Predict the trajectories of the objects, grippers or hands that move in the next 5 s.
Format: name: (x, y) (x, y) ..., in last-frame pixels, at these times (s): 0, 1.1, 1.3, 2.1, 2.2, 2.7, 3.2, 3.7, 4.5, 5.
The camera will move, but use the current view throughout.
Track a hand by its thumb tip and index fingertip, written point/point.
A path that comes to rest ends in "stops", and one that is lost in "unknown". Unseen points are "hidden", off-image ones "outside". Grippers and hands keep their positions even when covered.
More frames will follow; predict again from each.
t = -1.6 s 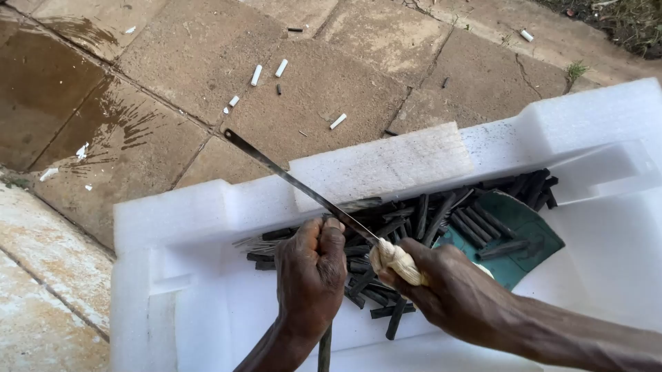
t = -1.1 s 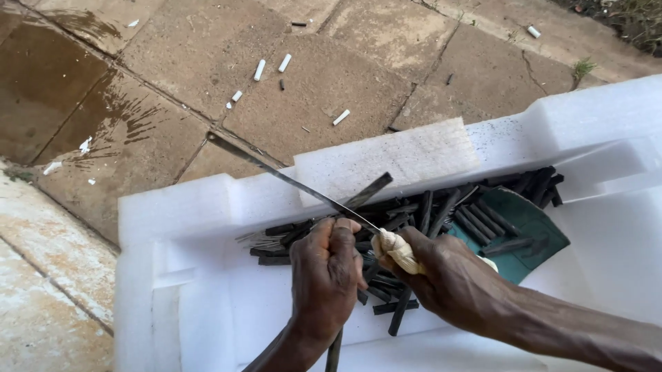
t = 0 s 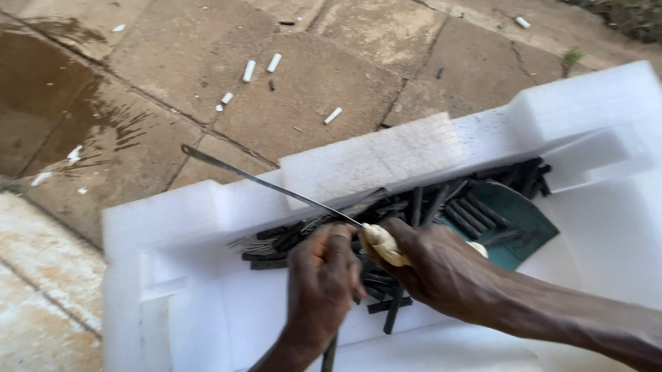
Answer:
hacksaw blade with cloth-wrapped handle: (305, 199) (324, 172) (362, 112) (385, 111) (382, 114) (358, 108) (331, 115) (481, 50) (531, 15) (426, 80)
long black rubber hose: (331, 349) (322, 325) (338, 309) (383, 309) (391, 310) (413, 282) (372, 302) (403, 241) (415, 143) (424, 135)
left hand: (343, 229)/(365, 241) (335, 223)/(365, 219) (352, 234)/(383, 227) (410, 257)/(425, 275) (416, 262)/(434, 281) (411, 259)/(395, 313) (360, 213)/(399, 241) (406, 247)/(421, 223) (408, 159)/(407, 148) (410, 152)/(422, 131)
right hand: (382, 259)/(392, 251) (389, 250)/(381, 233) (398, 211)/(412, 224) (394, 228)/(411, 220) (395, 240)/(410, 235) (397, 231)/(392, 209) (399, 250)/(391, 211) (457, 147)/(461, 137) (501, 97)/(516, 75) (464, 158)/(475, 150)

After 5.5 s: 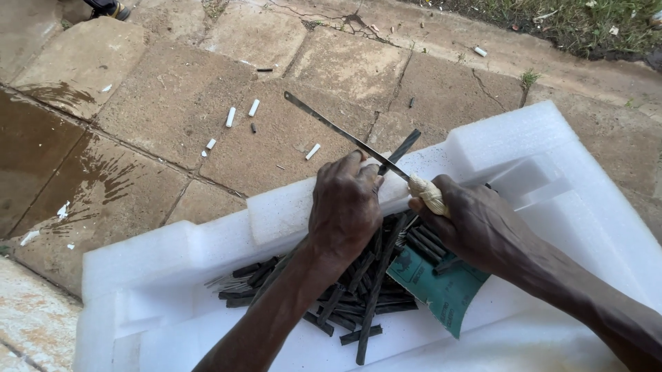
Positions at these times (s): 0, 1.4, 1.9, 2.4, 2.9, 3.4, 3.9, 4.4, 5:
hacksaw blade with cloth-wrapped handle: (367, 150) (389, 153) (392, 154) (366, 144) (368, 146) (397, 162) (409, 173) (401, 171) (406, 173)
long black rubber hose: (271, 277) (292, 260) (290, 247) (286, 251) (285, 252) (294, 255) (291, 250) (290, 246) (292, 245)
left hand: (379, 179)/(377, 167) (396, 181)/(392, 177) (379, 170)/(379, 169) (378, 169)/(371, 170) (376, 174)/(374, 170) (389, 179)/(384, 176) (376, 172)/(379, 175) (368, 179)/(373, 173) (380, 177)/(375, 174)
right hand: (416, 209)/(428, 200) (440, 223)/(445, 201) (443, 215)/(446, 213) (415, 201)/(416, 193) (411, 195)/(419, 197) (454, 235)/(468, 250) (449, 229)/(478, 258) (435, 226)/(465, 244) (442, 237)/(453, 249)

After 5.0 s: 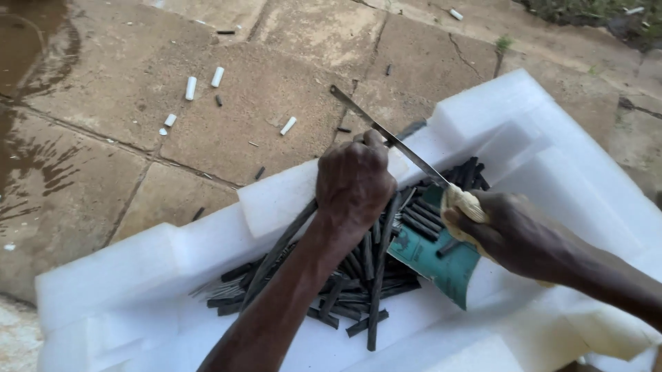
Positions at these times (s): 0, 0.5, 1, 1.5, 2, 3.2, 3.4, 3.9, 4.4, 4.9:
hacksaw blade with cloth-wrapped handle: (408, 152) (398, 147) (384, 139) (363, 115) (371, 124) (278, 181) (276, 189) (303, 179) (328, 184) (317, 166)
long black rubber hose: (283, 240) (283, 243) (276, 241) (277, 234) (277, 235) (178, 317) (176, 322) (196, 306) (208, 286) (224, 306)
left hand: (380, 157)/(374, 154) (383, 154)/(375, 155) (374, 151)/(362, 150) (379, 152)/(364, 152) (370, 149)/(363, 146) (295, 209)/(290, 205) (290, 216)/(287, 208) (313, 207)/(310, 199) (323, 201)/(318, 198) (341, 210)/(340, 222)
right hand: (450, 222)/(461, 233) (433, 215)/(444, 221) (424, 203)/(437, 213) (411, 186)/(425, 193) (410, 177)/(431, 194) (346, 245)/(355, 233) (349, 250)/(354, 244) (374, 250)/(377, 240) (398, 248)/(399, 240) (382, 234)/(390, 228)

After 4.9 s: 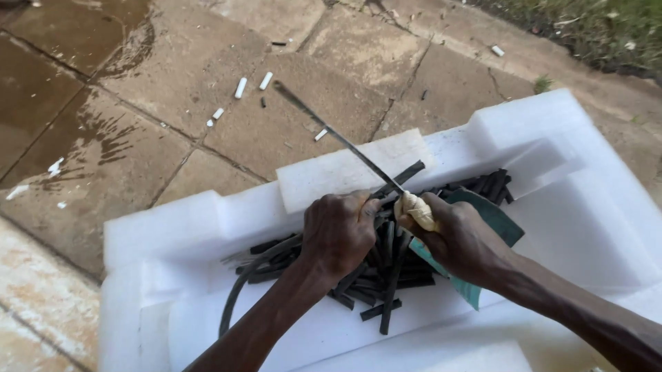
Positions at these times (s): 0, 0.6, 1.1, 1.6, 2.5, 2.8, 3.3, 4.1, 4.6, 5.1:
hacksaw blade with cloth-wrapped handle: (357, 153) (355, 158) (356, 159) (348, 152) (353, 160) (343, 146) (347, 144) (362, 144) (456, 28) (312, 55)
long black rubber hose: (261, 258) (252, 251) (258, 249) (249, 249) (253, 248) (253, 247) (259, 246) (263, 253) (260, 257) (425, 194)
left hand: (376, 190)/(372, 204) (356, 175)/(360, 173) (359, 177)/(360, 178) (378, 209)/(375, 205) (389, 211)/(385, 203) (377, 202)/(382, 190) (389, 196)/(381, 201) (400, 200)/(398, 191) (392, 190)/(401, 177) (545, 135)/(548, 115)
right hand: (408, 221)/(415, 218) (416, 229)/(418, 218) (413, 230)/(416, 222) (400, 227)/(402, 219) (398, 227)/(404, 225) (397, 225)/(402, 219) (401, 226)/(399, 218) (409, 217)/(412, 238) (455, 124)/(464, 104) (370, 182)/(385, 207)

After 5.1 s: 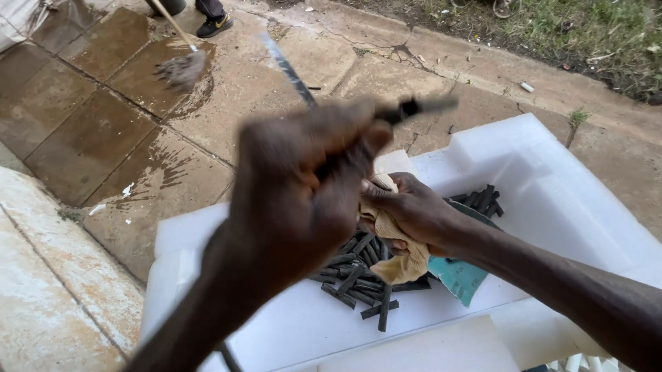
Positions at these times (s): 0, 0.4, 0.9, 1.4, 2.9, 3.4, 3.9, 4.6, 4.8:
hacksaw blade with cloth-wrapped handle: (308, 98) (344, 132) (322, 163) (306, 199) (302, 218) (308, 222) (295, 212) (296, 206) (304, 220)
long black rubber hose: (331, 167) (181, 79) (210, 260) (213, 281) (225, 288) (210, 285) (220, 288) (216, 286) (203, 286)
left hand: (386, 133)/(400, 124) (296, 188)/(305, 183) (316, 212)/(314, 203) (314, 212)/(310, 210) (342, 250)/(332, 255) (323, 242)/(319, 239) (337, 251)/(328, 263) (334, 242)/(329, 235) (304, 230)/(300, 233)
right hand: (353, 190)/(366, 211) (363, 188)/(369, 210) (358, 211)/(368, 220) (355, 242)/(363, 236) (373, 263)/(368, 257) (364, 273)/(371, 275) (349, 269)/(367, 270) (355, 270)/(368, 271) (364, 280)/(368, 279)

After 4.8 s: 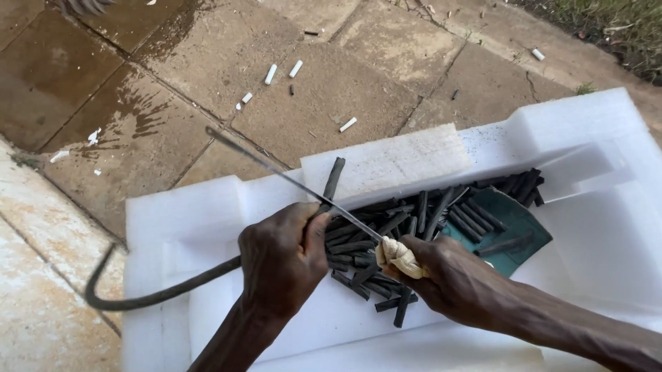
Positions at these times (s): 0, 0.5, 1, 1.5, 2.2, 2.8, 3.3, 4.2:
hacksaw blade with cloth-wrapped handle: (319, 197) (335, 146) (319, 161) (304, 205) (314, 221) (314, 216) (315, 197) (305, 149)
long black rubber hose: (202, 279) (209, 278) (213, 294) (202, 317) (215, 324) (215, 316) (212, 314) (214, 333)
left hand: (324, 214)/(318, 216) (346, 229)/(347, 221) (365, 243)/(366, 251) (341, 232)/(335, 253) (350, 242)/(343, 266) (348, 245)/(336, 264) (343, 241)/(347, 238) (409, 276)/(372, 302)
right hand: (388, 271)/(391, 270) (397, 238)/(405, 247) (387, 242)/(398, 244) (389, 264)/(399, 257) (407, 275)/(404, 265) (406, 278)/(409, 269) (387, 267)/(388, 268) (383, 271)/(386, 259)

